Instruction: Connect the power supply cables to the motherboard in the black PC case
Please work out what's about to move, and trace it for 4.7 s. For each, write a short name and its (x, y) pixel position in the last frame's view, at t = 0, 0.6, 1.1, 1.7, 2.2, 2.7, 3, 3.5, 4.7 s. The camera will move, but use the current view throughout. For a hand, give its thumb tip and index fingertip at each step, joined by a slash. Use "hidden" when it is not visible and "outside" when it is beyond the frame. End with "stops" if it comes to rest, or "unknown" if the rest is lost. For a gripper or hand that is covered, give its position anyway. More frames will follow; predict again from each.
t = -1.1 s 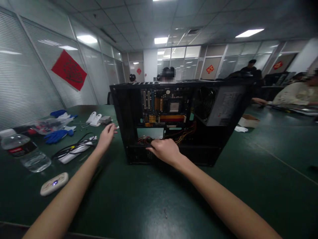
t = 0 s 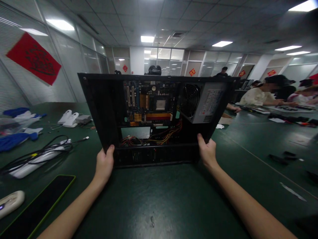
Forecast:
multicolored power supply cables: (157, 139) (157, 139) (157, 139) (157, 139) (160, 138) (141, 136) (144, 132) (144, 130) (155, 135)
left hand: (113, 144)/(115, 145) (112, 147)/(114, 147) (115, 144)/(113, 143) (108, 147)/(108, 150) (97, 113)/(102, 122) (96, 115)/(99, 119) (106, 125)/(94, 112) (135, 110)/(134, 113) (129, 115)/(131, 118)
right hand: (197, 134)/(196, 137) (197, 135)/(196, 137) (198, 136)/(197, 137) (160, 141)/(156, 138) (133, 151)/(133, 148) (134, 127)/(131, 129) (143, 117)/(139, 117) (140, 118)/(140, 114) (174, 111)/(169, 116)

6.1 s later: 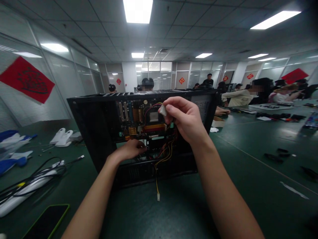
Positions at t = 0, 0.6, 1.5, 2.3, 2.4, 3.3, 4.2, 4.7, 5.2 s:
multicolored power supply cables: (159, 136) (149, 152) (139, 151) (157, 131) (158, 129) (155, 154) (145, 176) (181, 152) (196, 141)
left hand: (147, 149)/(145, 151) (141, 157)/(139, 159) (145, 128)/(141, 130) (131, 141)/(130, 137) (143, 150)/(142, 145) (156, 132)/(155, 107) (159, 144)/(174, 116) (164, 141)/(171, 126) (185, 150)/(190, 149)
right hand: (165, 107)/(163, 105) (144, 151)/(138, 152) (142, 156)/(138, 158) (146, 123)/(154, 133) (147, 122)/(155, 132) (156, 143)/(141, 130) unknown

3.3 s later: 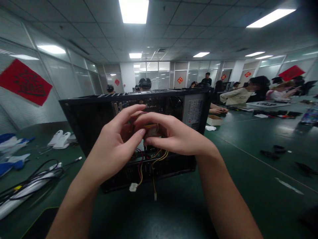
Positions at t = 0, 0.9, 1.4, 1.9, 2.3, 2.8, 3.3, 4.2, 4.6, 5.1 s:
multicolored power supply cables: (147, 154) (135, 174) (172, 151) (190, 140) (172, 152) (188, 153) (180, 145) (140, 138) (133, 139) (130, 136)
left hand: (148, 132)/(147, 108) (148, 145)/(161, 116) (157, 141)/(164, 126) (179, 149)/(183, 148) (171, 150)/(167, 116) (190, 173)/(189, 149) (179, 158)/(179, 144) (114, 124)/(119, 119) (102, 121)/(106, 112) (105, 117)/(110, 112)

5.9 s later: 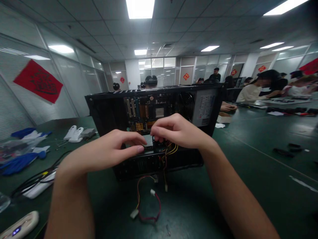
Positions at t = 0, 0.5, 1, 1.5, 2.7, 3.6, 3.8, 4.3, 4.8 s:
multicolored power supply cables: (157, 176) (157, 176) (149, 158) (145, 143) (175, 135) (178, 147) (177, 151) (163, 132) (163, 130)
left hand: (143, 149)/(149, 149) (142, 148)/(141, 144) (141, 127)/(142, 128) (123, 103)/(125, 102) (166, 130)/(159, 113) (162, 125)/(162, 120) (145, 107)/(149, 114) (142, 104)/(144, 102) (140, 107)/(144, 105)
right hand: (149, 132)/(151, 140) (149, 147)/(147, 146) (149, 143)/(150, 144) (145, 146)/(153, 154) (155, 122)/(160, 132) (167, 117)/(172, 132) (175, 118)/(179, 133) (154, 143)/(150, 142) (150, 152)/(159, 146)

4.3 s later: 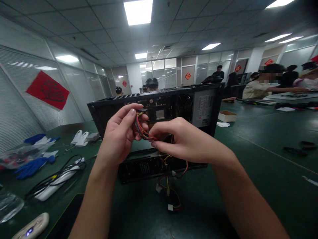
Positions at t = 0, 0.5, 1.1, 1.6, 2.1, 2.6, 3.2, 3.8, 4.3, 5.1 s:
multicolored power supply cables: (152, 138) (156, 135) (165, 162) (162, 127) (164, 124) (165, 120) (151, 125) (158, 112) (143, 126) (171, 194)
left hand: (139, 109)/(141, 108) (138, 112)/(142, 110) (142, 113)/(149, 111) (134, 113)/(135, 105) (147, 121)/(161, 119) (126, 127)/(130, 132) (130, 118)/(152, 118) (136, 118)/(140, 137) (110, 109)/(119, 98) (140, 148)/(150, 145)
right hand: (153, 146)/(149, 145) (147, 155)/(157, 148) (134, 140)/(137, 141) (183, 93)/(165, 107) (176, 108)/(168, 106) (192, 111)/(186, 106) (156, 130)/(143, 128) (173, 104)/(169, 101) (152, 130)/(152, 128) (171, 143)/(167, 145)

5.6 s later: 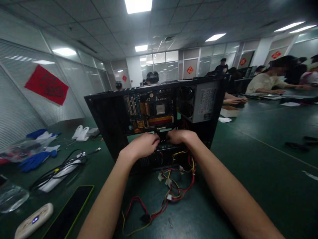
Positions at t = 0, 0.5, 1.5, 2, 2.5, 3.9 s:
left hand: (160, 142)/(160, 145) (160, 141)/(161, 145) (165, 142)/(166, 145) (161, 135)/(154, 145) (146, 122)/(148, 134) (166, 143)/(161, 149)
right hand: (168, 143)/(167, 143) (164, 141)/(168, 144) (160, 142)/(159, 143) (157, 138)/(157, 142) (153, 130)/(151, 134) unknown

